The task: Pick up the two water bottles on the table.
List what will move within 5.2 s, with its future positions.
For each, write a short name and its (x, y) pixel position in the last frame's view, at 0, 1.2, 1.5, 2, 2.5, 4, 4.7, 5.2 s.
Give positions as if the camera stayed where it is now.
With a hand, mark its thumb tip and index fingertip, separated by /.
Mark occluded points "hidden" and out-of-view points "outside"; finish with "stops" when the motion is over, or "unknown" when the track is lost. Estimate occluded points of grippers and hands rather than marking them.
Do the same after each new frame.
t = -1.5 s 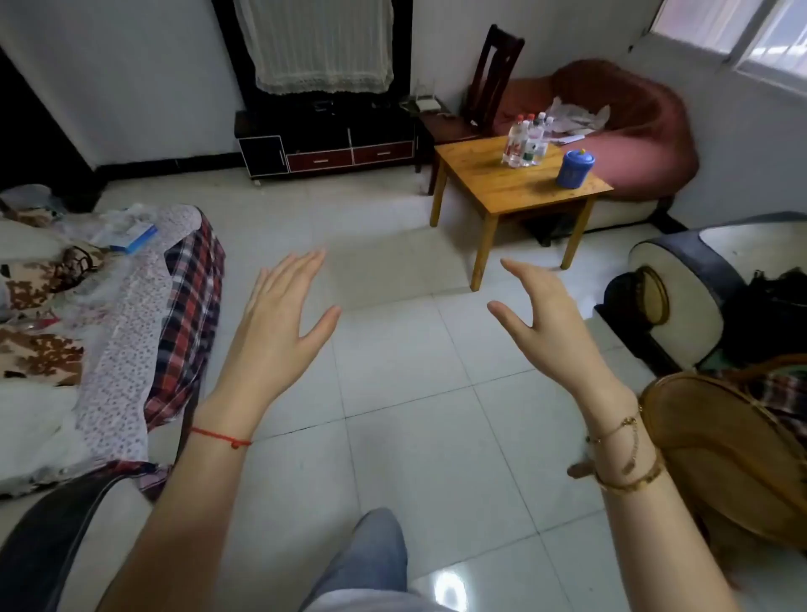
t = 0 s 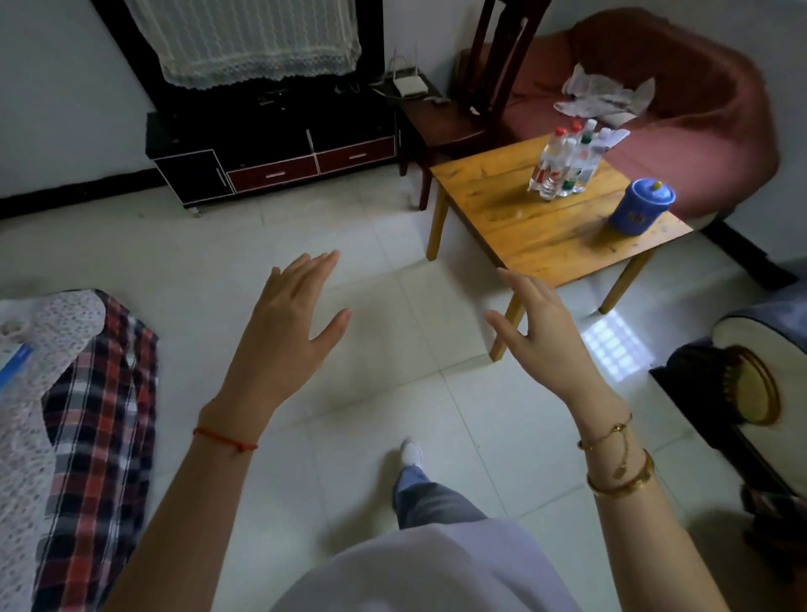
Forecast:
clear water bottle with red cap: (546, 163) (546, 163) (546, 163) (546, 163) (546, 163) (547, 164) (536, 155) (509, 127)
clear water bottle with white cap: (556, 173) (556, 173) (556, 173) (556, 173) (556, 173) (555, 173) (553, 159) (524, 142)
left hand: (347, 310)/(335, 252) (415, 46)/(424, 17) (435, 40)/(448, 15) (483, 41)/(498, 18) (530, 51)/(546, 33) (554, 130)/(564, 126) (542, 118)/(551, 114) (513, 88)/(522, 82)
right hand: (486, 307)/(499, 268) (472, 87)/(492, 71) (482, 84)/(504, 70) (519, 80)/(542, 69) (559, 83)/(580, 77) (565, 140)/(573, 139) (564, 122)/(571, 122) (531, 101)/(540, 100)

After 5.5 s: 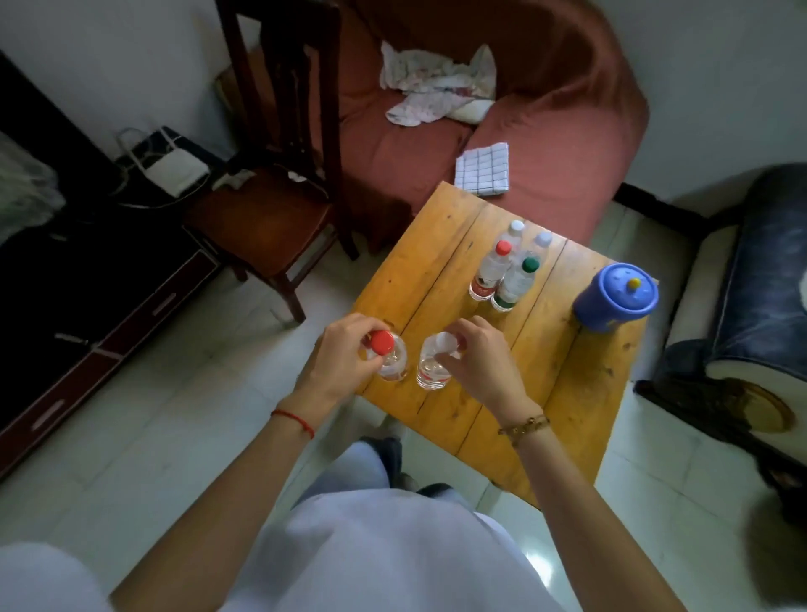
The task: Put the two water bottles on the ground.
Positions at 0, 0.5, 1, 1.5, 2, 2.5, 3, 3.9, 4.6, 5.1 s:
clear water bottle with red cap: (388, 356) (266, 477) outside outside outside outside outside outside outside outside
clear water bottle with white cap: (436, 361) (336, 437) (136, 566) outside outside outside outside outside outside outside
left hand: (384, 358)/(388, 332) (259, 490)/(238, 459) outside outside outside outside outside outside outside outside
right hand: (438, 354)/(443, 333) (324, 438)/(319, 410) (97, 586)/(91, 564) outside outside outside outside outside outside outside

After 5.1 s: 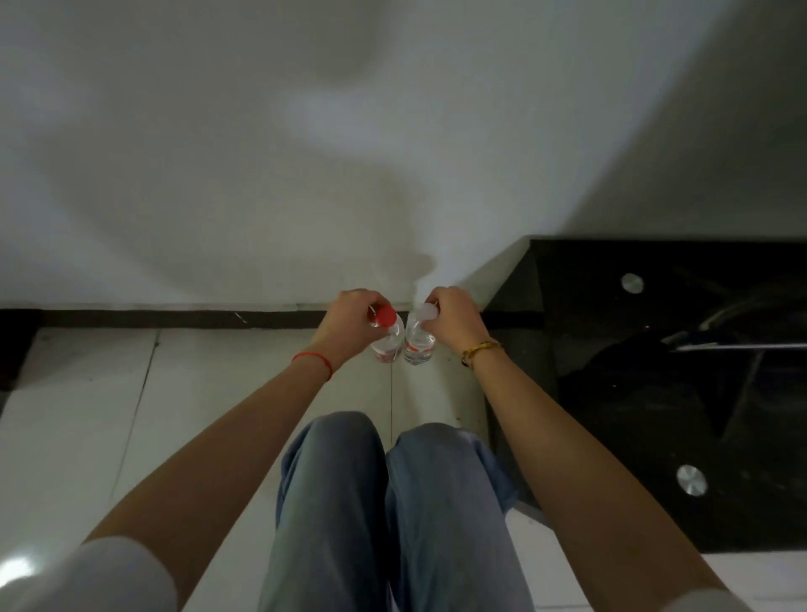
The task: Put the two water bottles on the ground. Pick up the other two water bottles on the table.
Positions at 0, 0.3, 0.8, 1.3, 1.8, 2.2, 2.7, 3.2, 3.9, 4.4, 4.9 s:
clear water bottle with white cap: (421, 334) (409, 334) (406, 333) (403, 337) (403, 337) (405, 338) stops
left hand: (389, 331)/(388, 312) (379, 332)/(380, 315) (375, 329)/(378, 313) (374, 332)/(376, 317) (376, 331)/(378, 316) (377, 327)/(378, 302) (363, 314)/(360, 277) (313, 194)/(295, 39) unknown
right hand: (428, 322)/(427, 309) (414, 322)/(414, 313) (415, 321)/(413, 312) (410, 327)/(410, 320) (407, 328)/(410, 317) (401, 326)/(410, 309) (410, 314)/(422, 284) (514, 216)/(546, 125) unknown

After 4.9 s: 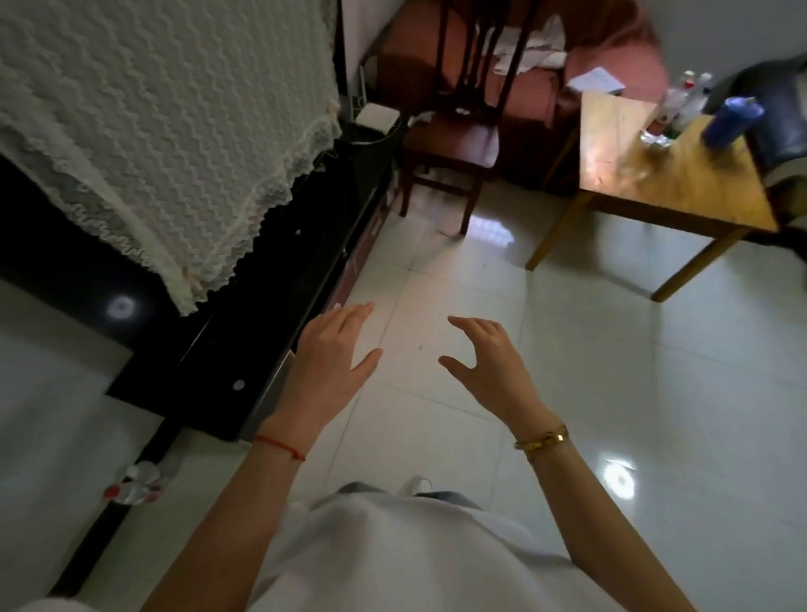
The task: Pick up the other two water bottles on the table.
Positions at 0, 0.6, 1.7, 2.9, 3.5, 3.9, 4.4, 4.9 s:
left hand: (378, 350)/(368, 303) (564, 277)/(566, 241) (768, 142)/(775, 117) (738, 60)/(738, 40) (717, 59)/(716, 45) (699, 78)/(697, 69) (689, 89)/(690, 82) (688, 88)/(687, 82)
right hand: (441, 356)/(451, 315) (621, 308)/(640, 283) outside (775, 75)/(781, 64) (737, 66)/(740, 61) (713, 81)/(713, 79) (704, 91)/(705, 88) (708, 92)/(708, 88)

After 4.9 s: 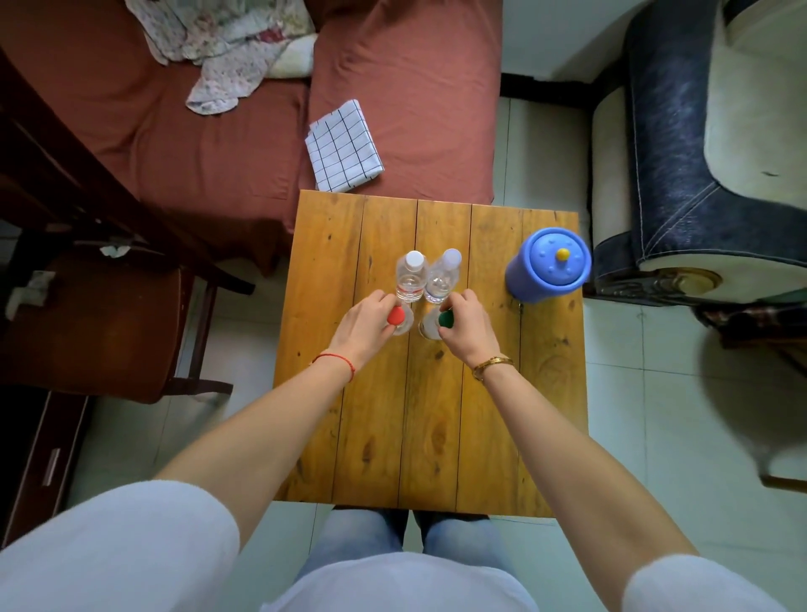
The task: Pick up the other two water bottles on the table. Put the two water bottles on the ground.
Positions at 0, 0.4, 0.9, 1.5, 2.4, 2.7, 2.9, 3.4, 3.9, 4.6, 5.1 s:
clear water bottle with red cap: (400, 319) (372, 358) (346, 457) outside outside outside outside outside outside outside outside
clear water bottle with green cap: (435, 324) (437, 364) (414, 420) (345, 585) outside outside outside outside outside outside outside
left hand: (395, 327)/(397, 306) (370, 383)/(370, 354) (344, 517)/(335, 484) outside outside outside outside outside unknown
right hand: (443, 325)/(445, 310) (439, 373)/(442, 355) (418, 460)/(411, 436) outside outside outside outside outside outside unknown

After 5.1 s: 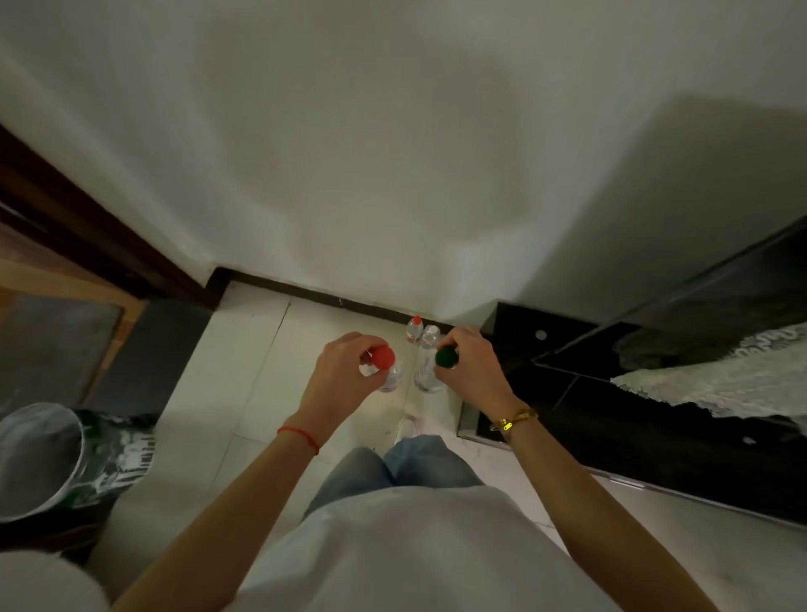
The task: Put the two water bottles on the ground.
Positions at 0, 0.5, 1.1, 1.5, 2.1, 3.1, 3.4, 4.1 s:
clear water bottle with red cap: (387, 370) (401, 307) (400, 329) (399, 338) (404, 343) stops
clear water bottle with green cap: (434, 370) (428, 308) (414, 332) (412, 341) (416, 346) (419, 349) stops
left hand: (390, 369)/(385, 345) (400, 307)/(400, 293) (400, 327)/(401, 320) (400, 336)/(402, 330) (405, 340)/(406, 336) (408, 343)/(410, 338) (406, 341)/(409, 330) (398, 329)/(401, 311)
right hand: (432, 367)/(438, 352) (431, 312)/(437, 300) (416, 331)/(420, 323) (414, 340)/(416, 333) (421, 343)/(422, 337) (423, 347)/(425, 338) (422, 339)/(428, 329) (424, 333)/(433, 318)

